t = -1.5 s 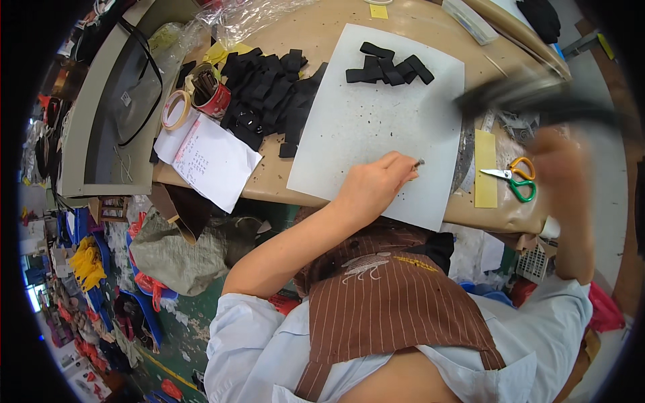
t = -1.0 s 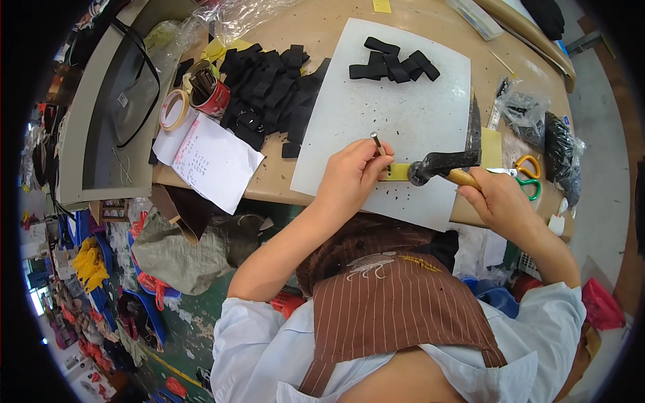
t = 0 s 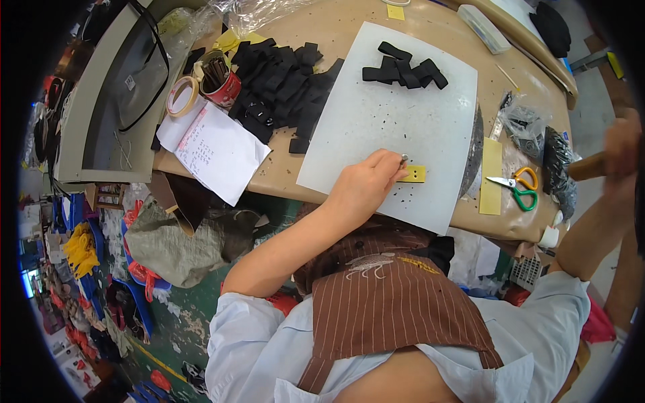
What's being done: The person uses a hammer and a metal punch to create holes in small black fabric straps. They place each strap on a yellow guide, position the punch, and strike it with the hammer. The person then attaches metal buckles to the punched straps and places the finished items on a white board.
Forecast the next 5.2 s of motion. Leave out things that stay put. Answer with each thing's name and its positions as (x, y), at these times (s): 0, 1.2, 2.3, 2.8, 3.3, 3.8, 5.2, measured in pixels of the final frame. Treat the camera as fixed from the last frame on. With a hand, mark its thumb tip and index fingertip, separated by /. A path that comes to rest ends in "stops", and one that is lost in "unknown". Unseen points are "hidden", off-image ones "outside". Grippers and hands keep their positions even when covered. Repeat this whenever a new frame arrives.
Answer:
hammer with wooden handle: (617, 159) (507, 150) stops
metal hole punch: (402, 160) (306, 70) (378, 168) (384, 168) (377, 169) (377, 162) (374, 171)
small yellow guide: (410, 174) (442, 125) (443, 120) (443, 120) (443, 120) (421, 148) (399, 176)
black fabric strap: (379, 75) (379, 75) (402, 173) (405, 172) (401, 174) stops
black fabric strap: (435, 75) (435, 75) (403, 173) (406, 171) (402, 173) (401, 174) hidden
left hand: (403, 173)/(389, 171) (321, 96)/(306, 68) (386, 192)/(380, 172) (386, 190)/(380, 174) (384, 191)/(369, 183) (384, 189)/(366, 181) (382, 191)/(375, 175)

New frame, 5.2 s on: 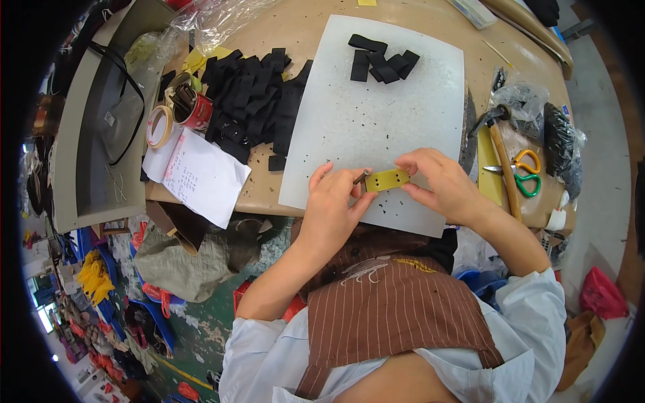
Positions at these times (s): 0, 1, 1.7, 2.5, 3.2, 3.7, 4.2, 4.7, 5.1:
hammer with wooden handle: (501, 153) (495, 144) (535, 113) (451, 181) (472, 180) (513, 126) (492, 130) (498, 119) (498, 119)
metal hole punch: (361, 177) (386, 152) (388, 152) (372, 149) (381, 163) (387, 173) (382, 163) (377, 153) (359, 51)
small yellow guide: (387, 180) (396, 180) (398, 179) (390, 181) (393, 184) (392, 178) (380, 172) (419, 121) (428, 120)
black fabric strap: (388, 186) hidden hidden hidden hidden hidden (389, 180) (384, 162) hidden
black fabric strap: hidden hidden hidden hidden hidden hidden (389, 180) (384, 162) hidden
left hand: (371, 196)/(362, 182) (393, 165)/(388, 165) (399, 168)/(386, 167) (386, 163)/(378, 161) (381, 181)/(375, 174) (381, 182)/(371, 180) (372, 175)/(366, 151) (366, 172)/(361, 152) (364, 85)/(348, 68)
right hand: (408, 188)/(402, 165) (486, 154)/(490, 134) (540, 150)/(541, 157) (457, 195)/(474, 193) (494, 185)/(501, 179) (532, 162)/(517, 154) (483, 137)/(485, 119) (432, 108)/(427, 97) (407, 82)/(402, 68)

